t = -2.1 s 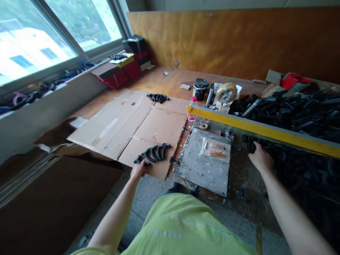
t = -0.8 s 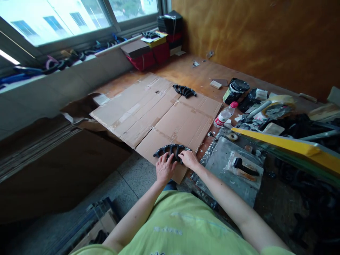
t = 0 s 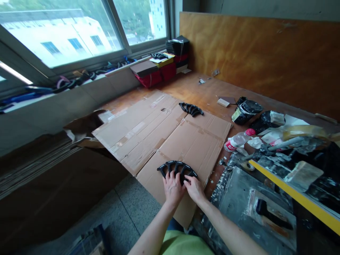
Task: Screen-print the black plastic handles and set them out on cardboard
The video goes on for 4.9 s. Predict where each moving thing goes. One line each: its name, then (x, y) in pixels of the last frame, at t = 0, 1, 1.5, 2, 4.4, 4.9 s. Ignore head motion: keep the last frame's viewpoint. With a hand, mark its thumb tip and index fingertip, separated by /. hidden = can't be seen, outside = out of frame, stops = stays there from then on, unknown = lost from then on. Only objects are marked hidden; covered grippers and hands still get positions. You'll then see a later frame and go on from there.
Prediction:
yellow-edged screen printing frame: (303, 186) (303, 186) (303, 186) (242, 194) hidden hidden
nested bunch of black plastic handles: (177, 169) (185, 114) (192, 126) stops
black plastic handle: (271, 215) (271, 215) hidden hidden hidden outside
left hand: (182, 183)/(179, 174) (186, 130)/(184, 121) (206, 164)/(202, 157) (279, 216)/(267, 207) unknown
right hand: (185, 181)/(184, 176) (181, 138)/(183, 132) (252, 216)/(249, 202) unknown

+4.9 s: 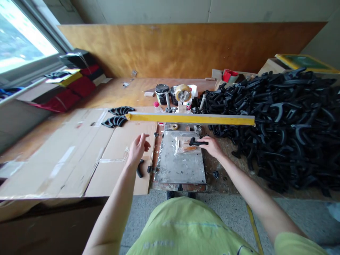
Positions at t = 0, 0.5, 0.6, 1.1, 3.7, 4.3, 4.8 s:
yellow-edged screen printing frame: (189, 118) (185, 152) (183, 157) (183, 157) (185, 152) (183, 156) (183, 156)
small ink-covered squeegee: (182, 110) (182, 110) (182, 110) (182, 141) (183, 118) (181, 141) (182, 144)
black plastic handle: (197, 142) hidden hidden hidden (131, 170) stops
left hand: (144, 135)/(149, 138) (150, 143)/(158, 143) (155, 149)/(159, 147) (162, 157)/(161, 153) (151, 142)/(158, 142) (162, 158)/(159, 152) (162, 158)/(160, 152)
right hand: (201, 146)/(198, 142) (207, 138)/(201, 135) (207, 132)/(203, 127) (186, 141)/(184, 143) unknown

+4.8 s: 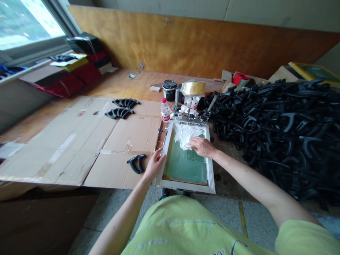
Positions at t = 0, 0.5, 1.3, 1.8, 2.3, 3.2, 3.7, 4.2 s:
yellow-edged screen printing frame: (188, 156) (201, 128) (203, 120) (203, 120) (203, 120) (197, 137) (188, 156) (188, 156)
small ink-covered squeegee: (190, 145) (194, 111) (194, 111) (194, 111) (194, 111) (194, 111) (190, 128) (190, 140)
black plastic handle: hidden (191, 144) (125, 173) (127, 171) (131, 168) stops
black plastic handle: hidden hidden hidden (229, 149) (196, 144) hidden hidden hidden
left hand: (166, 155)/(163, 149) (156, 119)/(165, 120) (129, 172)/(132, 177) unknown
right hand: (190, 145)/(187, 145) (211, 127)/(210, 126) (249, 156)/(250, 154) (229, 148)/(231, 145) (198, 145)/(197, 143) unknown

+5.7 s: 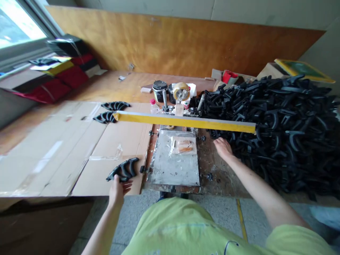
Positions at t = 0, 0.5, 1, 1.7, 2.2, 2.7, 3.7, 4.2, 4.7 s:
yellow-edged screen printing frame: (183, 121) (183, 121) (180, 148) (178, 158) (178, 158) (190, 120) (198, 111) stops
small ink-covered squeegee: (180, 110) (180, 110) (180, 110) (178, 148) (177, 136) (180, 112) stops
black plastic handle: (132, 166) (132, 166) (132, 166) (132, 166) (132, 166) (132, 166) (132, 166) (127, 170) (123, 165)
black plastic handle: (125, 169) (125, 169) (125, 169) (125, 169) (125, 169) (125, 169) (125, 169) (119, 174) (114, 169)
black plastic handle: (120, 173) (120, 173) (120, 173) (120, 173) (120, 173) (120, 173) (120, 173) (110, 180) (105, 175)
black plastic handle: (114, 176) (111, 178) (109, 180) (109, 180) (109, 180) (109, 180) (109, 180) (102, 189) (98, 184)
black plastic handle: hidden (186, 144) hidden hidden hidden (179, 147) (137, 169) (128, 164) (127, 162)
right hand: (215, 146)/(210, 146) (191, 146)/(187, 144) unknown

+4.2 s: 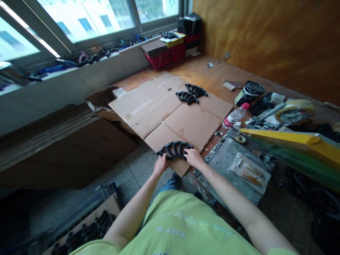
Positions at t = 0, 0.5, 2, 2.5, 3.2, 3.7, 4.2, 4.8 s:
yellow-edged screen printing frame: (297, 149) (297, 149) (297, 149) (297, 149) (297, 149) (297, 149) (254, 179) outside
small ink-covered squeegee: (284, 137) (284, 137) (284, 137) (284, 137) (284, 137) (284, 137) (284, 137) (276, 159)
black plastic handle: (181, 150) (181, 145) (184, 105) stops
black plastic handle: (175, 149) (175, 143) (180, 102) (181, 105) stops
black plastic handle: (169, 150) (169, 144) (176, 100) (177, 104) stops
black plastic handle: (163, 152) (163, 147) (171, 99) (173, 103) stops
black plastic handle: (188, 149) (187, 146) (187, 110) stops
black plastic handle: hidden hidden hidden hidden (308, 225) (257, 173) hidden hidden
left hand: (165, 153)/(167, 159) (165, 150)/(164, 154) (172, 105)/(170, 103) unknown
right hand: (186, 155)/(184, 151) (170, 158)/(170, 149) (173, 111)/(174, 107) (288, 199)/(282, 192) (301, 225)/(295, 216) (253, 176)/(248, 170) (316, 192)/(311, 183) (268, 161)/(264, 159)

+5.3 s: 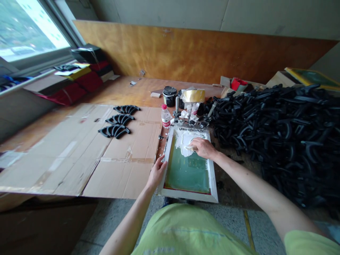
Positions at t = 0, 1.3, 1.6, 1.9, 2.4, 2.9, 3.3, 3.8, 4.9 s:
yellow-edged screen printing frame: (189, 163) (189, 163) (189, 163) (189, 163) (191, 162) (189, 163) (189, 163) (193, 156) (206, 127)
small ink-covered squeegee: (191, 146) (201, 121) (201, 121) (201, 121) (201, 121) (191, 146) (192, 150) (196, 124) (196, 124)
black plastic handle: hidden (167, 158) (157, 162) (143, 169) stops
black plastic handle: (237, 161) (237, 161) (231, 158) (193, 150) hidden hidden hidden hidden hidden
black plastic handle: (241, 174) (241, 174) (241, 174) (241, 174) hidden hidden hidden hidden (217, 157)
left hand: (166, 162)/(164, 156) (168, 160)/(171, 169) unknown
right hand: (196, 149)/(190, 150) (202, 162)/(195, 159) (233, 161)/(230, 158) (196, 153)/(193, 151) (214, 141)/(210, 138) (192, 145)/(190, 146) (194, 150)/(189, 151) (209, 124)/(208, 120) (218, 160)/(214, 157)

